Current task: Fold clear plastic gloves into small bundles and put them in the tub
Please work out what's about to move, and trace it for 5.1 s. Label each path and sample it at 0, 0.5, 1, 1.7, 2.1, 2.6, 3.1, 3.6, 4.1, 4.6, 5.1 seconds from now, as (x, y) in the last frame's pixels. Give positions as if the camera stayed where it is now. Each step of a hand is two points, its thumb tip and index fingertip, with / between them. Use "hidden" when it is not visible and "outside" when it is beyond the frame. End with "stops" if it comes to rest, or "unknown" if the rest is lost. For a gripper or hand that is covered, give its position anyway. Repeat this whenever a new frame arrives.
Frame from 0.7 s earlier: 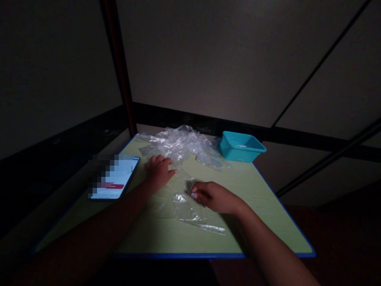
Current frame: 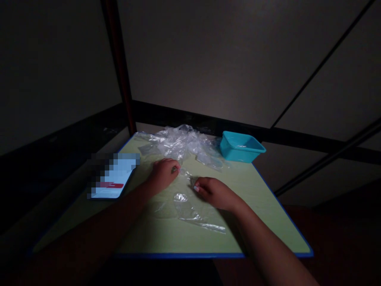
clear plastic glove: (186, 203) (186, 202) (183, 202) (182, 202) (179, 201) (188, 199) (190, 193) (191, 192) (193, 191) (191, 189) (195, 185)
left hand: (178, 170)/(179, 171) (175, 175)/(178, 176) (182, 167)/(177, 172) (154, 143)/(177, 153) (143, 142)/(171, 147) (192, 185)/(192, 171) (185, 197)/(184, 170) (193, 201)/(199, 181) (182, 210)/(197, 196) (183, 187)/(184, 189) (187, 180)/(183, 182)
right hand: (196, 189)/(197, 193) (200, 178)/(201, 182) (194, 189)/(184, 175) (188, 192)/(183, 173) (190, 191)/(185, 172) (203, 242)/(187, 229) (203, 263)/(188, 222) (202, 238)/(189, 222) (207, 214)/(195, 209) (212, 200)/(201, 193) (212, 186)/(213, 186)

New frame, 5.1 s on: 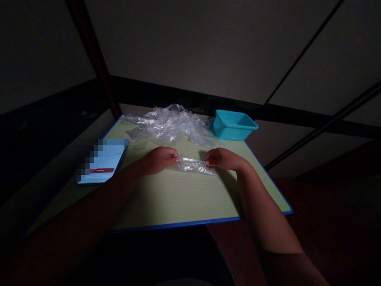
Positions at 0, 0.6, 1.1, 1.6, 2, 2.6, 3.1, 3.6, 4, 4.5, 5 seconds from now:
left hand: (180, 160)/(177, 163) (182, 161)/(178, 164) (180, 163)/(177, 165) (176, 158)/(174, 162) (177, 158)/(170, 163) (173, 156)/(171, 159) (170, 154)/(170, 157) (194, 190)/(203, 170) (192, 189)/(199, 169) (192, 190)/(199, 172) (191, 189)/(198, 173)
right hand: (206, 164)/(207, 165) (209, 171)/(213, 172) (211, 164)/(212, 168) (212, 163)/(210, 166) (208, 159)/(210, 165) (211, 159)/(210, 161) (208, 158)/(209, 160) (208, 158)/(210, 159) (209, 156)/(210, 158) (207, 143)/(207, 148) (198, 157)/(204, 171)

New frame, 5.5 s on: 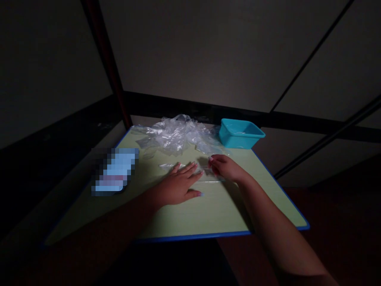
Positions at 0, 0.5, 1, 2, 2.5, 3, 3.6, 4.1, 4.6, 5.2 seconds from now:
clear plastic glove: (194, 172) (195, 173) (188, 174) (188, 180) (184, 179) (194, 178) (189, 178) (190, 177) (187, 176) (190, 177)
left hand: (200, 194)/(203, 174) (199, 196)/(205, 180) (186, 160)/(187, 155) (185, 171)/(178, 167) (180, 157)/(178, 150) (200, 195)/(198, 175) (196, 183)/(186, 164) (193, 182)/(189, 160) (189, 186)/(184, 162) (188, 165)/(187, 153)
right hand: (209, 159)/(208, 168) (215, 157)/(210, 154) (204, 160)/(201, 163) (197, 164)/(196, 170) (196, 166)/(196, 172) (198, 166)/(191, 158) (191, 180)/(183, 164) (195, 175)/(191, 158) (191, 186)/(191, 160) (199, 165)/(198, 156)

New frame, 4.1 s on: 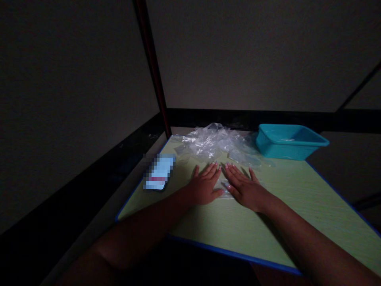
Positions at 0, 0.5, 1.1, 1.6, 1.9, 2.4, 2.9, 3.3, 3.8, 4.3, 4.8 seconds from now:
clear plastic glove: (223, 186) (219, 184) (223, 186) (224, 185) (232, 186) (231, 187) (233, 188) (235, 188) (235, 188) (222, 187) (219, 186)
left hand: (225, 191)/(222, 169) (221, 195)/(216, 170) (220, 173)/(219, 161) (219, 167)/(219, 175) (227, 192)/(229, 193) (228, 199)/(231, 195) (229, 201)/(234, 196) (229, 204)/(239, 197) (229, 205)/(237, 196) (208, 152)/(213, 160) (211, 160)/(212, 166)
right hand: (228, 185)/(223, 166) (223, 195)/(224, 168) (233, 174)/(231, 165) (252, 169)/(255, 169) (250, 169)/(253, 173) (247, 183)/(252, 183) (250, 180)/(252, 179) (249, 177)/(247, 173) (248, 174)/(252, 174) (239, 172)/(240, 174) (231, 195)/(233, 190)

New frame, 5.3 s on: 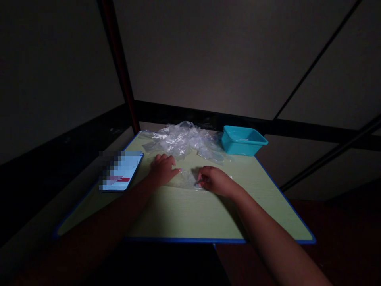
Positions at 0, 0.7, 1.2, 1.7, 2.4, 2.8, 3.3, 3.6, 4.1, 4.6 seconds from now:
clear plastic glove: (188, 180) (188, 179) (189, 180) (190, 180) (190, 181) (190, 181) (190, 181) (194, 182) (199, 182) (202, 181)
left hand: (178, 170)/(174, 166) (181, 171)/(173, 166) (185, 176)/(181, 168) (186, 170)/(185, 167) (182, 171)/(184, 167) (184, 167)/(182, 168) (185, 175)/(179, 177) (185, 168)/(181, 167) (191, 185)/(197, 170) (195, 192)/(202, 184)
right hand: (201, 184)/(199, 182) (199, 184)/(197, 181) (199, 184)/(198, 183) (200, 183)/(198, 182) (205, 179)/(200, 181) (205, 180)/(198, 185) (206, 182)/(198, 188) (212, 171)/(203, 172) (217, 173)/(214, 171) (226, 170)/(223, 170)

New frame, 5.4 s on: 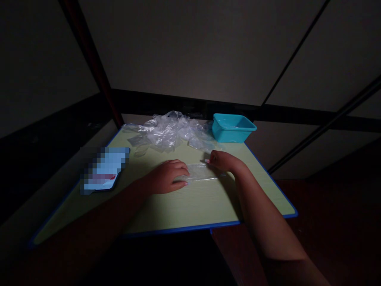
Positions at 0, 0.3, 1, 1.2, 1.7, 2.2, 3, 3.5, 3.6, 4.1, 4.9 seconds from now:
clear plastic glove: (194, 172) (194, 172) (195, 170) (195, 171) (198, 165) (197, 164) (196, 165) (192, 165) (191, 166) (195, 164) (186, 172)
left hand: (187, 184)/(191, 178) (186, 184)/(190, 178) (187, 186)/(192, 179) (187, 187)/(192, 179) (190, 191)/(197, 179) (195, 195)/(200, 179) (192, 191)/(197, 179) (191, 190)/(196, 179) (191, 191)/(197, 180) (193, 193)/(200, 180) (177, 150)/(179, 162)
right hand: (207, 162)/(211, 162) (207, 167)/(215, 170) (212, 159)/(215, 160) (214, 159)/(216, 163) (209, 146)/(216, 151) (196, 148)/(200, 154) (194, 150)/(196, 155) (190, 154)/(192, 158) (189, 155)/(191, 159) (195, 150)/(197, 155) (192, 153)/(193, 158)

